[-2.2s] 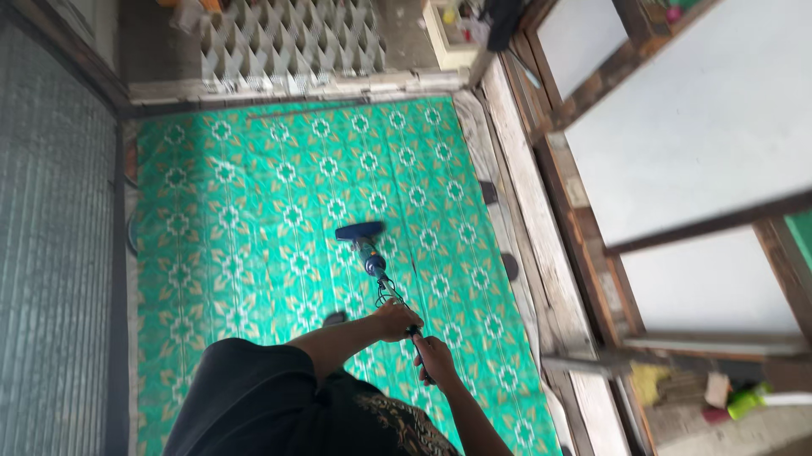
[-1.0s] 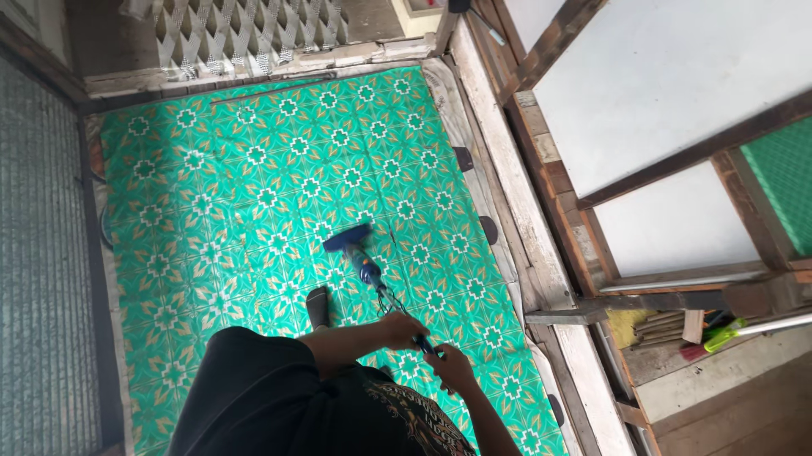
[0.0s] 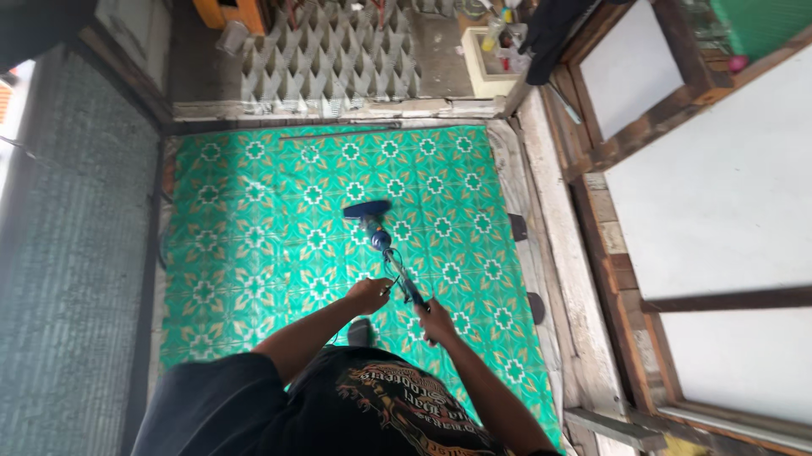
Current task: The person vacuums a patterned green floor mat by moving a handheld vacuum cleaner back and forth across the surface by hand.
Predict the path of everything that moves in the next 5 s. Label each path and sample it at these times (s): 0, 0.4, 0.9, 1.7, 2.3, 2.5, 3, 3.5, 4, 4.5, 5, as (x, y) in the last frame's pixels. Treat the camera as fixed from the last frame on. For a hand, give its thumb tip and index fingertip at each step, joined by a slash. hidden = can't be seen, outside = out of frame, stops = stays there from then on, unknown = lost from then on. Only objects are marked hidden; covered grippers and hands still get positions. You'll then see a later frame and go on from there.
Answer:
blue stick vacuum cleaner: (382, 242) (378, 242) (376, 274) (371, 269) (355, 209) (354, 194) (361, 244) (380, 295) (361, 251) (347, 209) (352, 245)
black power cord: (395, 279) (372, 291) (377, 322) (372, 315) (340, 259) (335, 251) (358, 291) (379, 336) (351, 293) (333, 260) (351, 300)
left hand: (388, 299)/(391, 288) (355, 310)/(353, 297) (362, 326)/(362, 313) (360, 314)/(359, 302) (322, 279)/(322, 266) (314, 275)/(315, 261) (339, 289)/(340, 277) (367, 318)/(370, 305) (330, 298)/(332, 285) (317, 281)/(315, 270) (335, 299)/(334, 307)
right hand: (414, 306)/(421, 311) (414, 293)/(422, 297) (418, 337)/(427, 340) (416, 338)/(423, 339) (389, 265)/(398, 270) (384, 249)/(394, 255) (400, 309)/(410, 314) (428, 373)/(437, 383) (402, 318)/(411, 329) (372, 259)/(383, 269) (390, 310)/(400, 320)

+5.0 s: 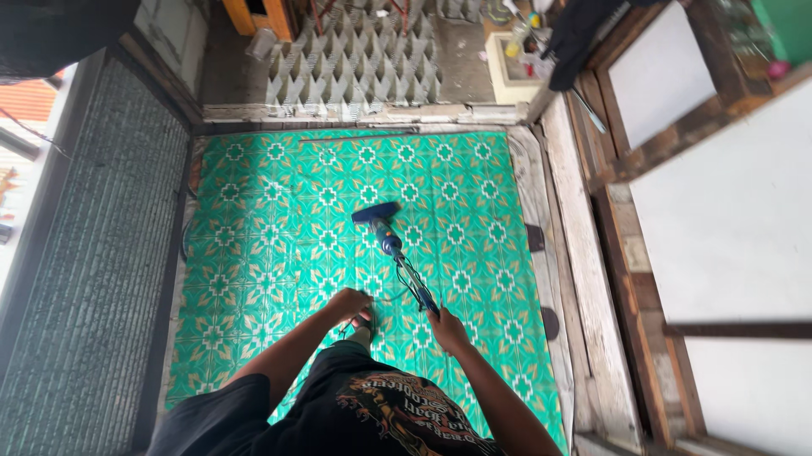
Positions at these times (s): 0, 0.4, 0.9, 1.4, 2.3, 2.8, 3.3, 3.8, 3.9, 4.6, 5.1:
blue stick vacuum cleaner: (391, 244) (401, 301) (406, 292) (395, 245) (384, 310) (386, 271) (388, 247) (393, 308) (394, 314) (375, 268) (374, 264)
black power cord: (388, 299) (407, 346) (402, 334) (380, 289) (392, 350) (383, 321) (385, 309) (422, 389) (428, 406) (402, 391) (406, 389)
left hand: (373, 297)/(372, 306) (392, 342)/(398, 342) (384, 326)/(389, 331) (361, 300)/(365, 302) (374, 347)/(379, 348) (367, 335)/(371, 332) (368, 336)/(375, 326) (419, 414)/(434, 410) (422, 425)/(434, 421) (397, 362)/(400, 356) (399, 349)/(411, 322)
right hand: (427, 311)/(437, 321) (448, 381)/(457, 393) (449, 368)/(458, 382) (424, 300)/(433, 312) (425, 398)/(434, 413) (419, 346)/(427, 359) (413, 317)/(420, 329) (437, 392)/(441, 399) (441, 409)/(444, 412) (407, 358)/(412, 359) (399, 350)/(410, 349)

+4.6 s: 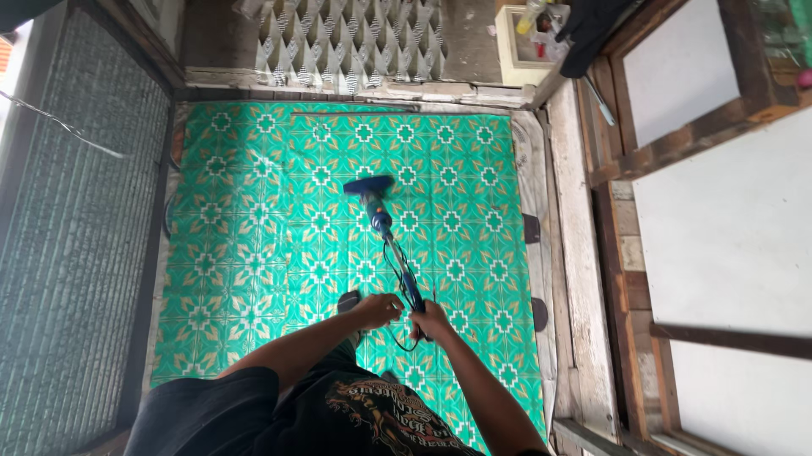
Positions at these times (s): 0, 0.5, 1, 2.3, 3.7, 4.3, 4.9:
blue stick vacuum cleaner: (381, 223) (379, 219) (385, 271) (388, 210) (387, 225) (381, 208) (390, 247)
black power cord: (401, 342) (405, 340) (415, 420) (408, 340) (409, 346) (408, 329) (431, 366)
left hand: (398, 315)/(401, 310) (400, 303)/(413, 278) (418, 372)/(423, 360) (412, 291)/(424, 275) (414, 308)/(423, 297) (405, 286)/(416, 275) (429, 331)/(435, 321)
right hand: (408, 311)/(413, 313) (400, 304)/(410, 304) (421, 377)/(427, 384) (409, 294)/(415, 303) (412, 315)/(418, 320) (406, 299)/(415, 299) (436, 337)/(441, 340)

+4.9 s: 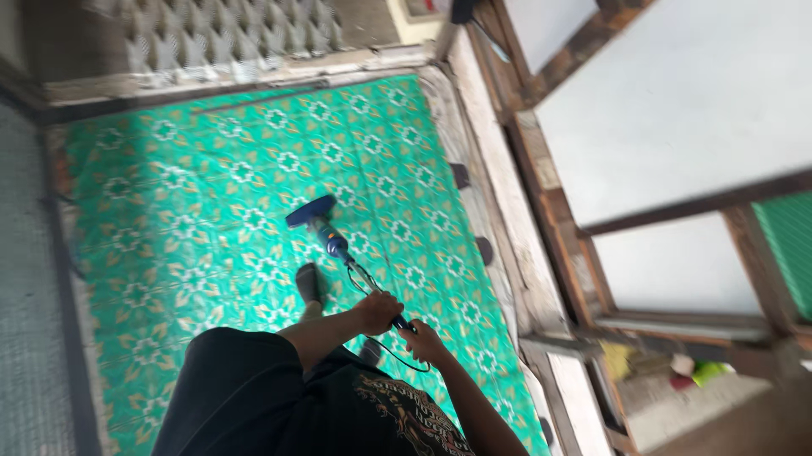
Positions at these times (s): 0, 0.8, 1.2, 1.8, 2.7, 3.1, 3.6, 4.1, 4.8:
blue stick vacuum cleaner: (337, 247) (326, 215) (320, 196) (312, 222) (332, 250) (318, 212) (317, 185) (323, 228) (331, 272)
black power cord: (398, 358) (377, 324) (358, 305) (353, 325) (351, 308) (327, 274) (322, 253) (329, 286) (336, 334)
left hand: (391, 324)/(396, 313) (368, 289)/(376, 280) (348, 259)/(338, 251) (358, 272)/(355, 286) (352, 316)/(356, 326) (323, 291)/(330, 300) (315, 273)/(321, 282) (319, 292)/(317, 305) (329, 338)/(328, 350)
right hand: (398, 329)/(404, 331) (374, 296)/(379, 300) (357, 266)/(361, 272) (349, 306)/(353, 301) (374, 342)/(376, 332) (350, 296)/(354, 288) (351, 259)/(358, 238) (365, 314)/(368, 287) (361, 376)/(368, 348)

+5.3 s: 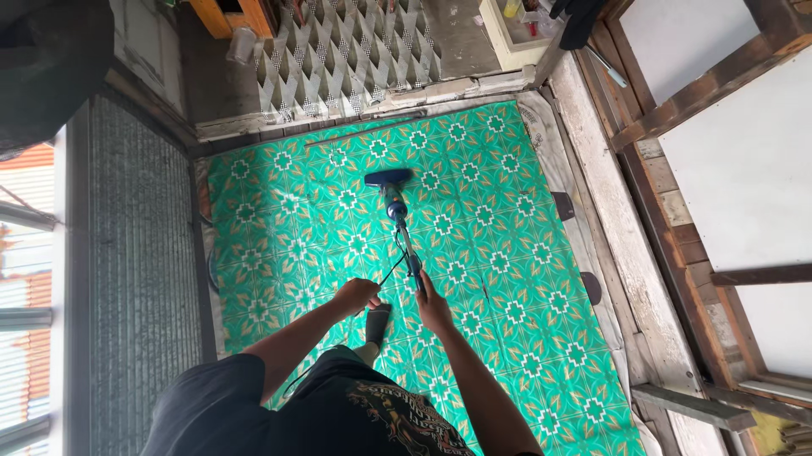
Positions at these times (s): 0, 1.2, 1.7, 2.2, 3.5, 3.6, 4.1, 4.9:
blue stick vacuum cleaner: (396, 212) (382, 270) (398, 205) (390, 243) (386, 225) (387, 224) (392, 245) (402, 267)
black power cord: (391, 271) (395, 398) (420, 309) (411, 373) (405, 351) (407, 349) (423, 375) (436, 401)
left hand: (376, 292)/(377, 300) (407, 393)/(401, 398) (417, 327)/(418, 319) (410, 333)/(422, 300) (417, 299)/(424, 288) (419, 295)/(426, 285) (434, 319)/(437, 311) (443, 351)/(449, 341)
right hand: (415, 292)/(423, 268) (406, 364)/(415, 337) (421, 287)/(431, 256) (427, 341)/(434, 306) (414, 315)/(424, 285) (416, 313)/(426, 282) (435, 342)/(440, 308) (446, 372)/(452, 337)

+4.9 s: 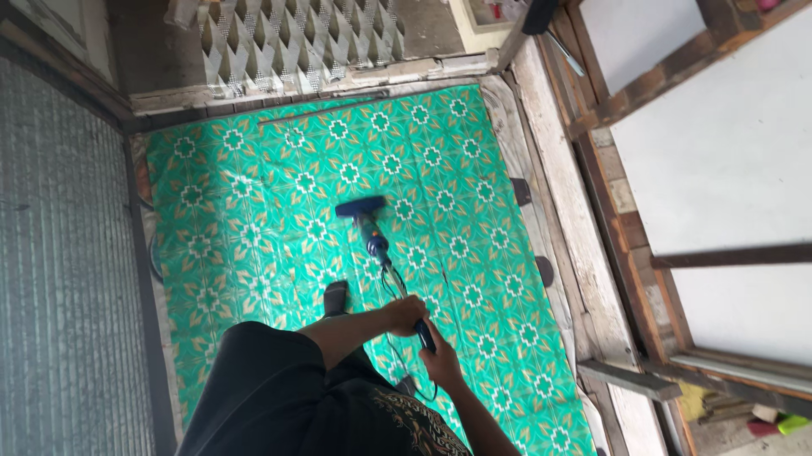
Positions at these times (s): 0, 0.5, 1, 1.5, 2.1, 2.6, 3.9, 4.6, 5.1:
blue stick vacuum cleaner: (377, 246) (370, 197) (375, 266) (379, 281) (338, 222) (332, 217) (322, 215) (315, 248) (342, 343)
black power cord: (412, 380) (401, 324) (422, 404) (445, 402) (412, 328) (402, 326) (393, 314) (321, 282) (343, 380)
left hand: (419, 330)/(424, 320) (410, 268)/(416, 260) (429, 350)/(432, 341) (448, 361)/(449, 350) (401, 279)/(402, 271) (392, 276)/(394, 267) (377, 258)/(365, 246) (340, 297)/(345, 310) (366, 424)/(359, 434)
right hand: (422, 351)/(428, 315) (411, 287)/(417, 256) (438, 376)/(439, 338) (457, 387)/(453, 346) (412, 296)/(405, 266) (400, 296)/(394, 264) (383, 275)/(386, 259) (377, 327)/(374, 319) (372, 417)/(340, 399)

